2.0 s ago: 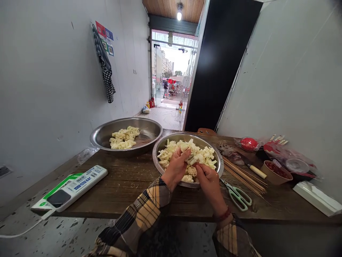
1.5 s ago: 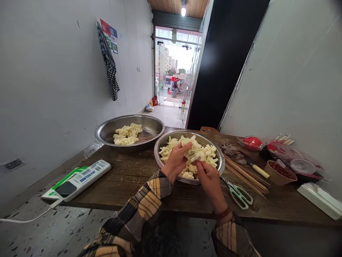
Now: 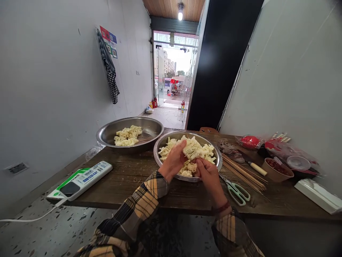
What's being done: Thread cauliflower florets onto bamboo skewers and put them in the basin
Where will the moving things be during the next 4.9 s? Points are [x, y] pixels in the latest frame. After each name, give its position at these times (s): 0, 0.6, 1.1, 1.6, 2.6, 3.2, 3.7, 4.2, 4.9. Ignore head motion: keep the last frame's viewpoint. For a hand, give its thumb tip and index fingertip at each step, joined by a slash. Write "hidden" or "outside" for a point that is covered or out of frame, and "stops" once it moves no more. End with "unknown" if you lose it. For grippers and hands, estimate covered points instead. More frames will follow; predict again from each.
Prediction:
bamboo skewer loaded with cauliflower: [192, 149] [192, 151] [182, 154] [183, 154] [181, 159] [181, 163] [182, 163] [185, 157] [185, 156]
green-handled scissors: [233, 188] [233, 188] [233, 188] [229, 188] [207, 186] [198, 185] [201, 185] [237, 188] [239, 190]
left hand: [188, 141]/[192, 143] [192, 144]/[192, 143] [179, 145]/[180, 144] [180, 147]/[182, 146] [180, 151]/[183, 148] [181, 154]/[184, 152] [182, 153]/[184, 152] [181, 148]/[183, 147] [180, 146]/[183, 142]
right hand: [197, 160]/[192, 164] [196, 160]/[190, 164] [216, 164]/[212, 161] [236, 195]/[233, 188] [205, 198]/[207, 175] [194, 195]/[196, 172] [198, 188]/[199, 175] [237, 193]/[239, 184] [242, 180]/[235, 176]

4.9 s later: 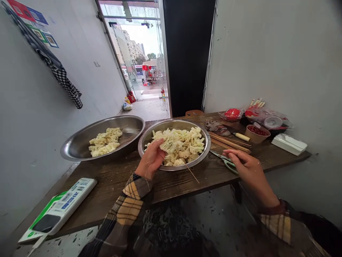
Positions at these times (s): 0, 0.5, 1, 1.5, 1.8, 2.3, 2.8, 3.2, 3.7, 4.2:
bamboo skewer loaded with cauliflower: [172, 148] [171, 145] [174, 148] [173, 147] [189, 130] [193, 127] [185, 132] [191, 127] [191, 125] hidden
left hand: [164, 140]/[166, 134] [165, 138]/[167, 133] [165, 139]/[167, 135] [164, 140]/[168, 138] [156, 136]/[165, 136] [158, 139]/[165, 138] [158, 139]/[163, 138] [159, 139]/[165, 138] [182, 152]/[182, 157] [142, 161]/[147, 165]

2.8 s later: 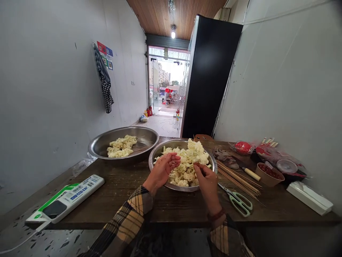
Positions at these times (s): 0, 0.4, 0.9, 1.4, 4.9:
bamboo skewer loaded with cauliflower: [197, 153] [203, 150] [203, 148] hidden hidden
left hand: [172, 154]/[176, 154] [173, 153]/[178, 154] [191, 172]/[190, 176] [154, 170]/[156, 175] [183, 145]/[181, 149]
right hand: [195, 166]/[193, 166] [202, 163]/[196, 164] [202, 160]/[199, 160] unknown

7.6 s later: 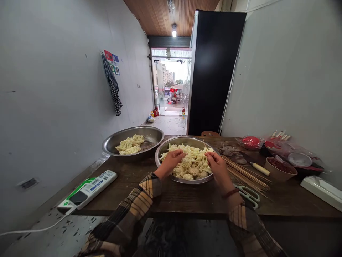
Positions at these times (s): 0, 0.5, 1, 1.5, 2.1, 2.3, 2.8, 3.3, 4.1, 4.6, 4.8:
small cauliflower floret: hidden [180, 160] [178, 158] [178, 159] [179, 159] [179, 158] [180, 161] [180, 162] [182, 161] [188, 162] [191, 161]
left hand: [187, 155]/[187, 159] [183, 156]/[187, 154] [182, 155]/[181, 156] [181, 154]/[181, 155] [181, 154]/[180, 156] [182, 156]/[181, 157] [183, 156]/[182, 159] [184, 158]/[183, 161] [185, 155]/[185, 159] [191, 160]/[190, 167] [188, 155]/[192, 158]

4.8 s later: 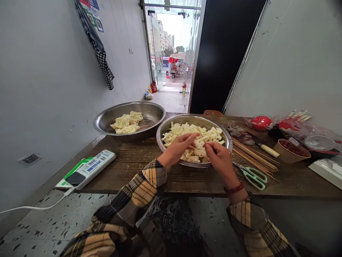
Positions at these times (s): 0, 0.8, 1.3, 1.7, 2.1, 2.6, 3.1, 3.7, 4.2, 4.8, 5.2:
thin bamboo skewer: [203, 144] [206, 140] [206, 142] [204, 141] [197, 144] [196, 143] [195, 144] stops
small cauliflower floret: [199, 143] [202, 142] [202, 143] [200, 143] [194, 149] stops
long-stemmed cauliflower floret: hidden hidden [179, 137] [188, 129] [183, 130] [182, 131] [182, 134] [183, 132] [184, 131] stops
left hand: [197, 136]/[201, 140] [184, 150]/[183, 150] [184, 134]/[182, 136] [185, 134]/[187, 127] [179, 126]/[183, 128] [188, 139]/[182, 120] [187, 135]/[186, 131] [182, 131]/[179, 129] [185, 132]/[183, 130] stops
right hand: [206, 145]/[203, 149] [208, 145]/[204, 148] [208, 145]/[204, 148] [207, 145]/[202, 148] [201, 149]/[197, 151] [200, 149]/[197, 152] [199, 149]/[196, 153] [200, 152]/[196, 154] [199, 149]/[195, 151] stops

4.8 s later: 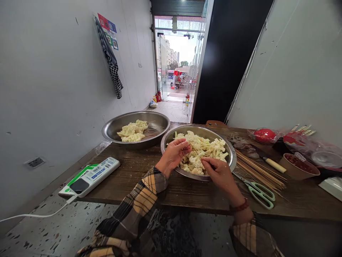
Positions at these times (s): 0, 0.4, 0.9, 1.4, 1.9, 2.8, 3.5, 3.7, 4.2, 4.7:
thin bamboo skewer: [199, 157] [199, 157] [199, 156] [199, 156] [200, 156] [203, 158] [198, 157] [200, 150] [207, 151] [221, 149]
small cauliflower floret: [198, 162] [197, 162] [198, 162] [198, 162] [198, 162] [200, 162] [195, 158] [198, 155] [202, 152] [217, 149]
long-stemmed cauliflower floret: [190, 141] [189, 140] [188, 143] [188, 147] [189, 149] [196, 150] [194, 150] [203, 144] [206, 143] [224, 140]
left hand: [189, 142]/[186, 141] [190, 144]/[186, 141] [192, 145]/[188, 145] [191, 143]/[190, 149] [192, 144]/[191, 152] [196, 145]/[195, 154] [194, 142]/[198, 145] [200, 145]/[203, 147] [196, 142]/[197, 142] [194, 149]/[195, 148]
right hand: [203, 162]/[198, 163] [203, 162]/[198, 162] [203, 162]/[199, 161] [203, 162]/[199, 162] [204, 162]/[199, 161] [205, 161]/[203, 166] [202, 160]/[197, 162] [203, 158]/[199, 164] [209, 155]/[206, 163] [223, 151]/[217, 154]

